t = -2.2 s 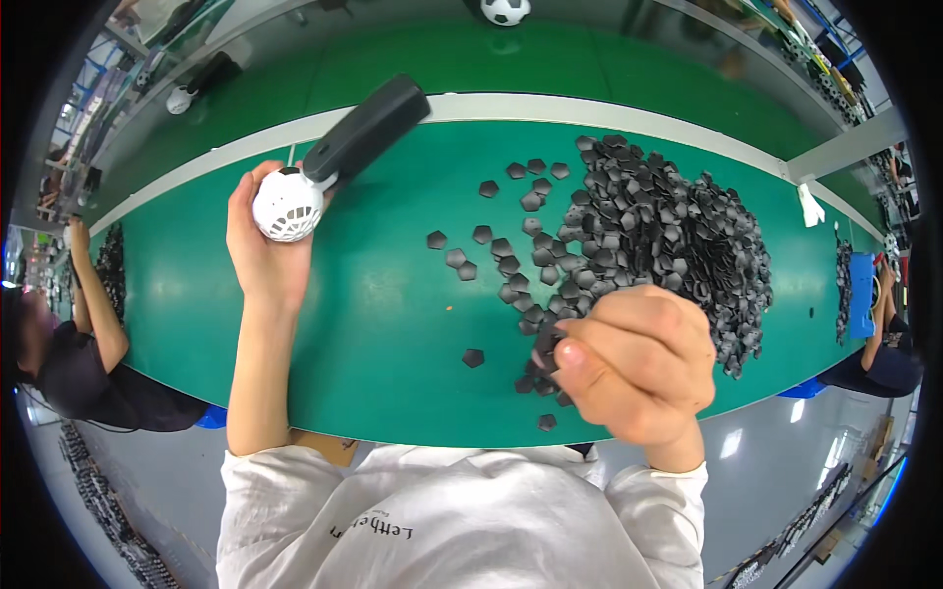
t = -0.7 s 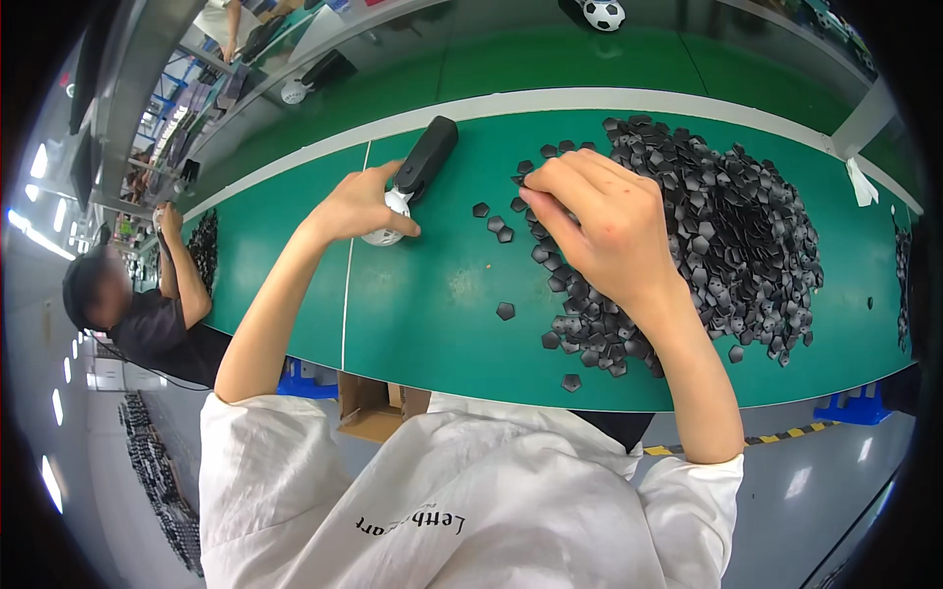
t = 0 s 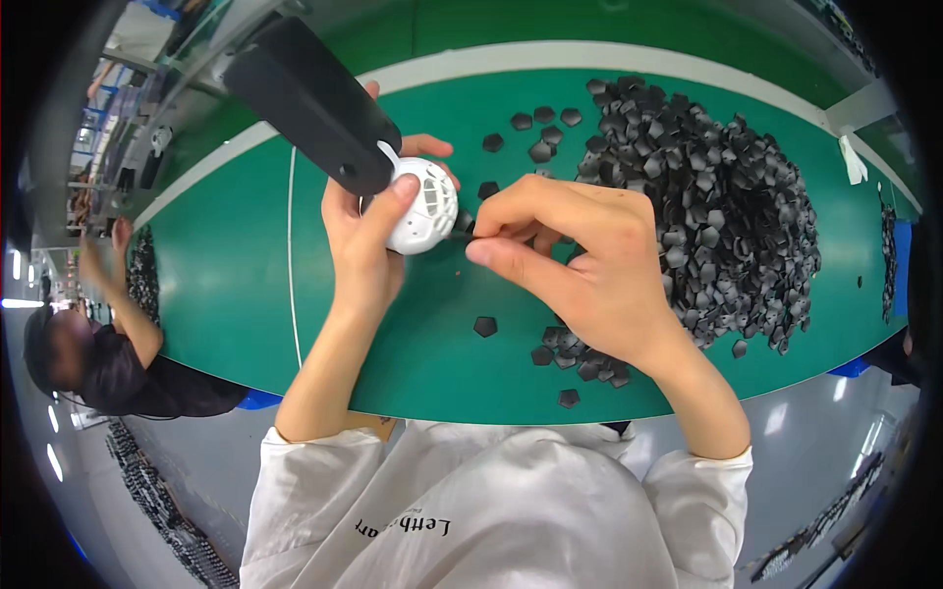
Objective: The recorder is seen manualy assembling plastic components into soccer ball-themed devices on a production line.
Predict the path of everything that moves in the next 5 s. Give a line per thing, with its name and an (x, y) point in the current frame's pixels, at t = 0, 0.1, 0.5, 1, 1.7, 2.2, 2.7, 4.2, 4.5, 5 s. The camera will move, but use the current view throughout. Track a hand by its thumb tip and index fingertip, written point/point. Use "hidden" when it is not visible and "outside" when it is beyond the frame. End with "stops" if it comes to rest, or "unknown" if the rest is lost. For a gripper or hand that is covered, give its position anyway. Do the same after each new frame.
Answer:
soccer ball device with black handle: (380, 169) (387, 192) (393, 224) (383, 200) (374, 177) (393, 204) (407, 212) (449, 233) (436, 212) (293, 146)
black pentagon piece: (463, 234) (445, 256) (448, 281) (410, 245) (359, 196) (400, 227) (410, 256) (447, 234) (407, 212) hidden
black pentagon piece: hidden hidden hidden hidden (589, 151) (460, 290) hidden (435, 297) (400, 272) hidden
left hand: (409, 172)/(376, 98) (410, 199)/(369, 112) (350, 255)/(366, 129) (421, 249)/(376, 140) (354, 199)/(341, 107) (387, 233)/(349, 120) (437, 266)/(354, 135) (478, 304)/(451, 179) (455, 287)/(425, 150) (244, 164)/(290, 141)
right hand: (478, 248)/(495, 236) (464, 266)/(481, 252) (458, 288)/(487, 275) (531, 214)/(547, 200) (601, 149)/(605, 144) (467, 302)/(478, 287) (459, 305)/(506, 295) (508, 319)/(532, 283) (506, 297)/(548, 257) (591, 177)/(590, 159)

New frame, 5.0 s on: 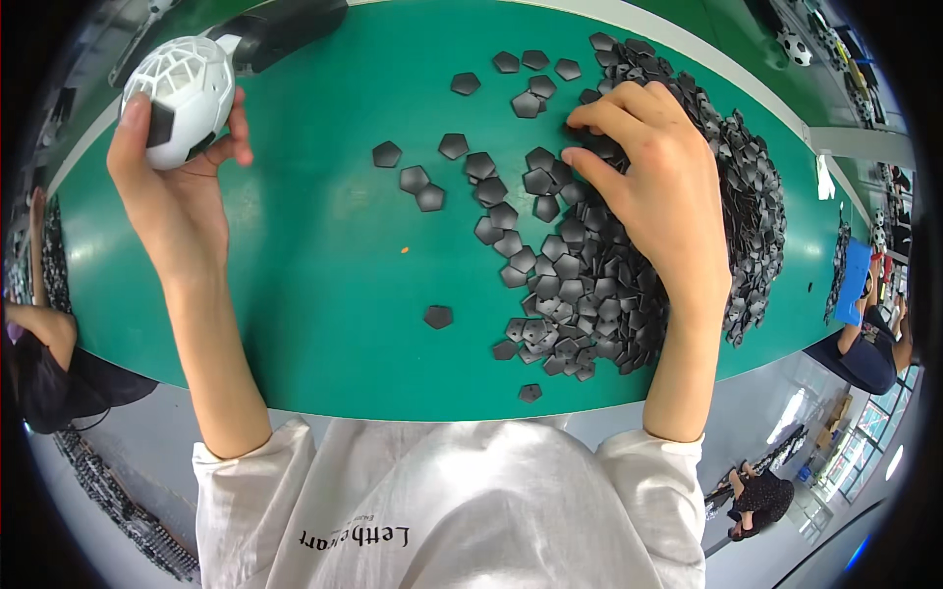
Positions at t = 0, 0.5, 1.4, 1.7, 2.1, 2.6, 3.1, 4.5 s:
soccer ball device with black handle: (203, 74) (257, 131) (358, 347) (367, 379) (379, 404) (341, 322) (520, 324) outside
black pentagon piece: hidden (510, 266) (412, 431) hidden hidden hidden hidden hidden
left hand: (135, 107)/(202, 68) (204, 184)/(216, 47) (374, 545)/(379, 149) (374, 525)/(403, 193) (420, 554)/(359, 179) (242, 562)/(252, 187) (501, 438)/(593, 385) outside
right hand: (588, 149)/(593, 129) (529, 260)/(553, 239) (421, 410)/(492, 380) (419, 431)/(544, 397) (418, 407)/(528, 366) (457, 311)/(485, 203) (609, 171)/(618, 118) (647, 111)/(650, 106)

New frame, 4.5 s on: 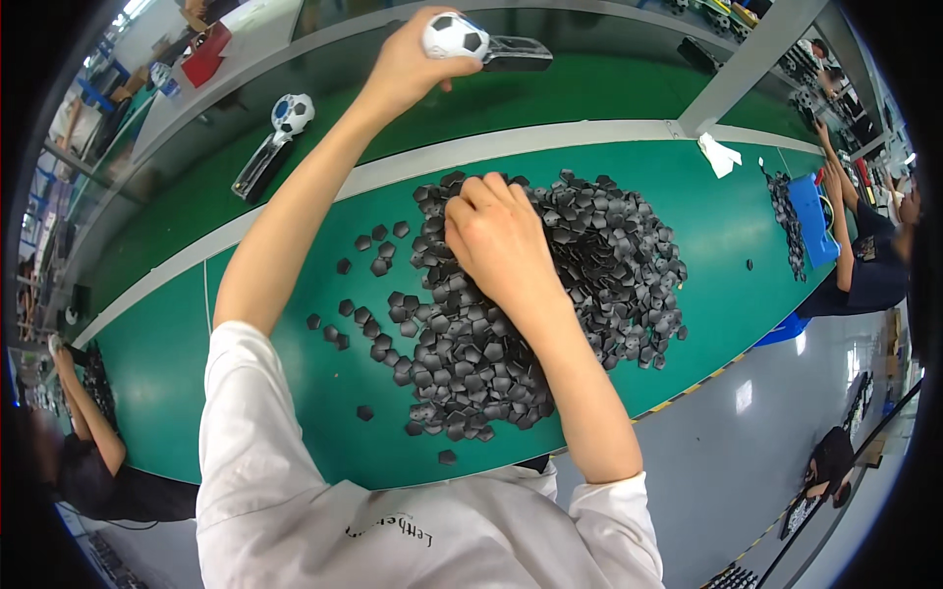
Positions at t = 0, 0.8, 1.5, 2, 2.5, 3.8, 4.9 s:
soccer ball device with black handle: (477, 44) (292, 348) (318, 319) (305, 249) (274, 335) (238, 379) (241, 379)
black pentagon piece: hidden (356, 364) (336, 310) hidden hidden hidden hidden
black pentagon piece: hidden hidden hidden hidden hidden (338, 381) (279, 380)
left hand: (475, 64)/(466, 24) (327, 285)/(323, 295) (342, 294)/(355, 286) (281, 249)/(314, 202) (228, 291)/(264, 257) (218, 354)/(268, 327) (219, 361)/(257, 321)
right hand: (464, 226)/(464, 221) (359, 361)/(364, 357) (336, 314)/(349, 302) (293, 210)/(308, 205) (374, 327)/(384, 312) (346, 379)/(343, 370) (286, 380)/(288, 367)

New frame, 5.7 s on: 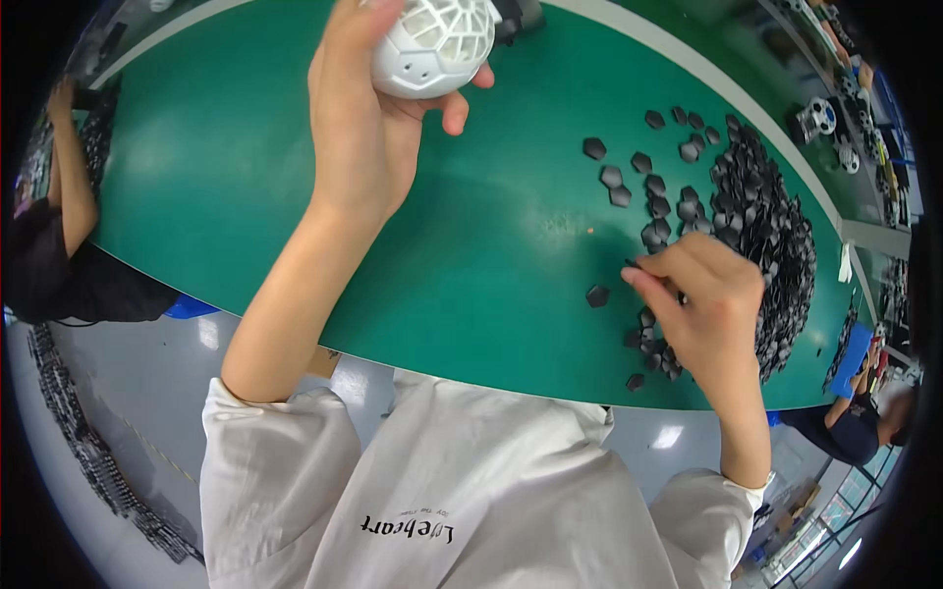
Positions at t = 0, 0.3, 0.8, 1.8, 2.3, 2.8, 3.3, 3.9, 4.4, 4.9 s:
soccer ball device with black handle: (445, 38) (415, 23) (399, 62) (375, 3) (320, 1) outside (315, 2) (336, 23) outside (774, 35)
black pentagon piece: (632, 265) (442, 90) (399, 57) (332, 12) hidden hidden hidden hidden hidden hidden
black pentagon piece: hidden hidden hidden (637, 150) (375, 42) (373, 35) (376, 28) (371, 42) hidden hidden
left hand: (341, 2)/outside outside (311, 29)/(373, 6) outside outside outside outside (296, 1)/outside outside outside
right hand: (640, 276)/(654, 270) (455, 106)/(496, 82) (436, 88)/(450, 57) (653, 168)/(672, 166) (403, 28)/outside (389, 48)/(408, 13) (398, 19)/outside (410, 46)/(439, 2) (729, 6)/outside (688, 168)/(696, 153)

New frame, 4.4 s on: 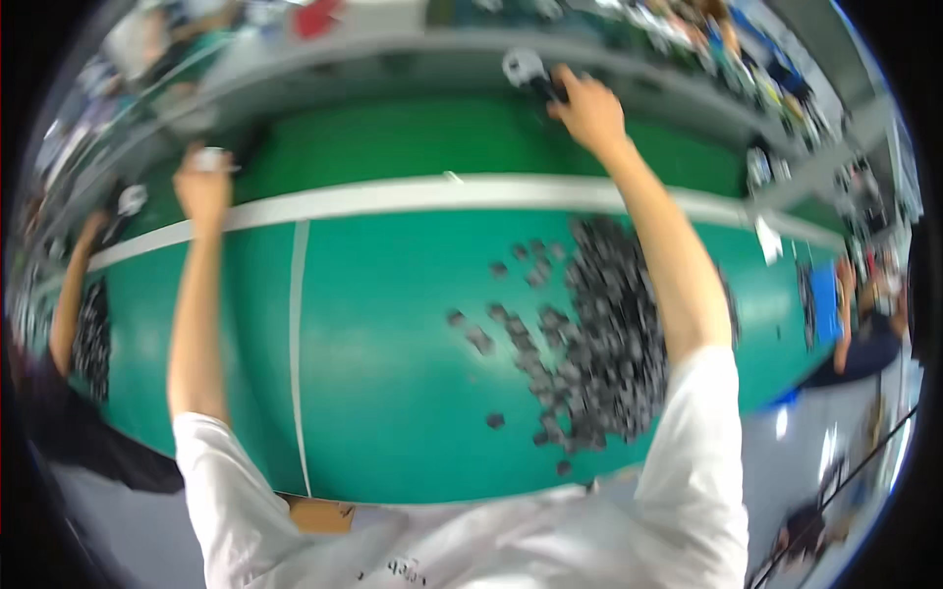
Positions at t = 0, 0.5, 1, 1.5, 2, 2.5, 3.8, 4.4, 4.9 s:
soccer ball device with black handle: (538, 78) (580, 128) stops
soccer ball device with black handle: (224, 156) (246, 159) (350, 309) (288, 326) (305, 350) (300, 349) (410, 290) (388, 318) (338, 289)
black pentagon piece: hidden (534, 283) (499, 366) (380, 351) (342, 325) (438, 377) (419, 297) (392, 348) hidden
left hand: (223, 153)/(205, 140) (259, 158)/(241, 136) (359, 338)/(330, 272) (333, 339)/(299, 256) (333, 275)/(336, 258) (331, 287)/(332, 282) (369, 273)/(363, 247) (399, 317)/(408, 290) (339, 291)/(282, 201)
right hand: (555, 107)/(560, 79) (546, 293)/(547, 278) (523, 359)/(510, 363) (396, 349)/(377, 336) (365, 332)/(328, 321) (453, 378)/(421, 398) (421, 296)/(419, 248) (549, 393)/(529, 371) (564, 394)/(552, 387)

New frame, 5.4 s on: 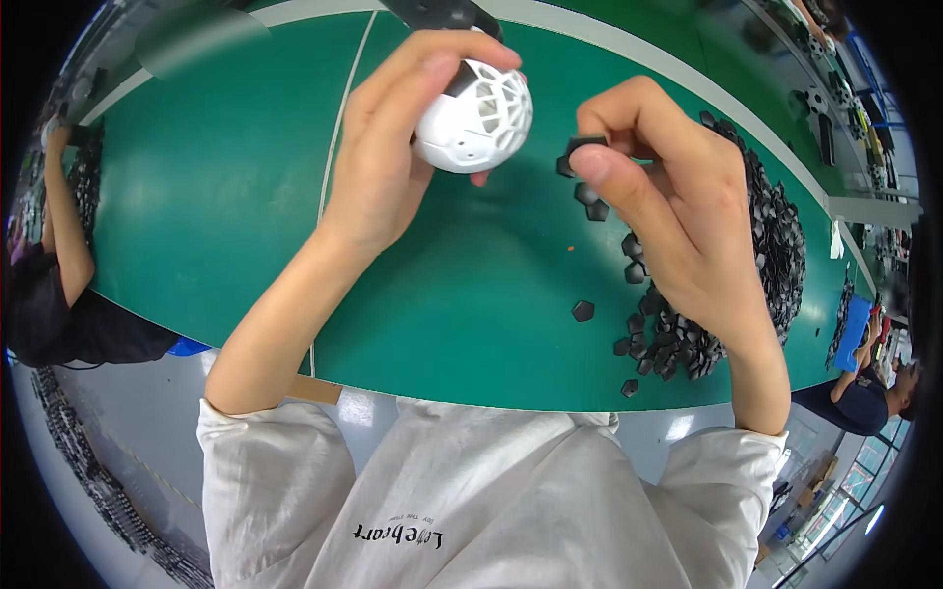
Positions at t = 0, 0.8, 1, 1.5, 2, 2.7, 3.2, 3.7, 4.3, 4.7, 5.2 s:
soccer ball device with black handle: (469, 100) (452, 139) (478, 112) (511, 126) (501, 121) (457, 95) (339, 12) (380, 29) (400, 77) (403, 66) (389, 67)
black pentagon piece: (585, 152) (455, 152) hidden hidden hidden hidden hidden hidden hidden hidden hidden
black pentagon piece: hidden hidden hidden (649, 293) (523, 189) (477, 140) hidden hidden hidden hidden hidden
black pentagon piece: hidden hidden hidden hidden hidden hidden hidden hidden hidden (622, 266) (381, 76)
left hand: (454, 73)/(508, 56) (472, 75)/(510, 86) (476, 100)/(492, 52) (517, 141)/(534, 64) (474, 121)/(536, 70) (389, 57)/(496, 56) outside (309, 3)/outside (331, 34)/(391, 7) (352, 34)/outside (332, 23)/outside
right hand: (568, 157)/(597, 152) (479, 145)/(504, 90) (633, 252)/(644, 230) (654, 305)/(676, 319) (536, 219)/(561, 200) (502, 133)/(548, 97) (652, 337)/(662, 337) (638, 321)/(655, 330) (642, 311)/(658, 311) (634, 268)/(655, 264) (389, 84)/(435, 50)

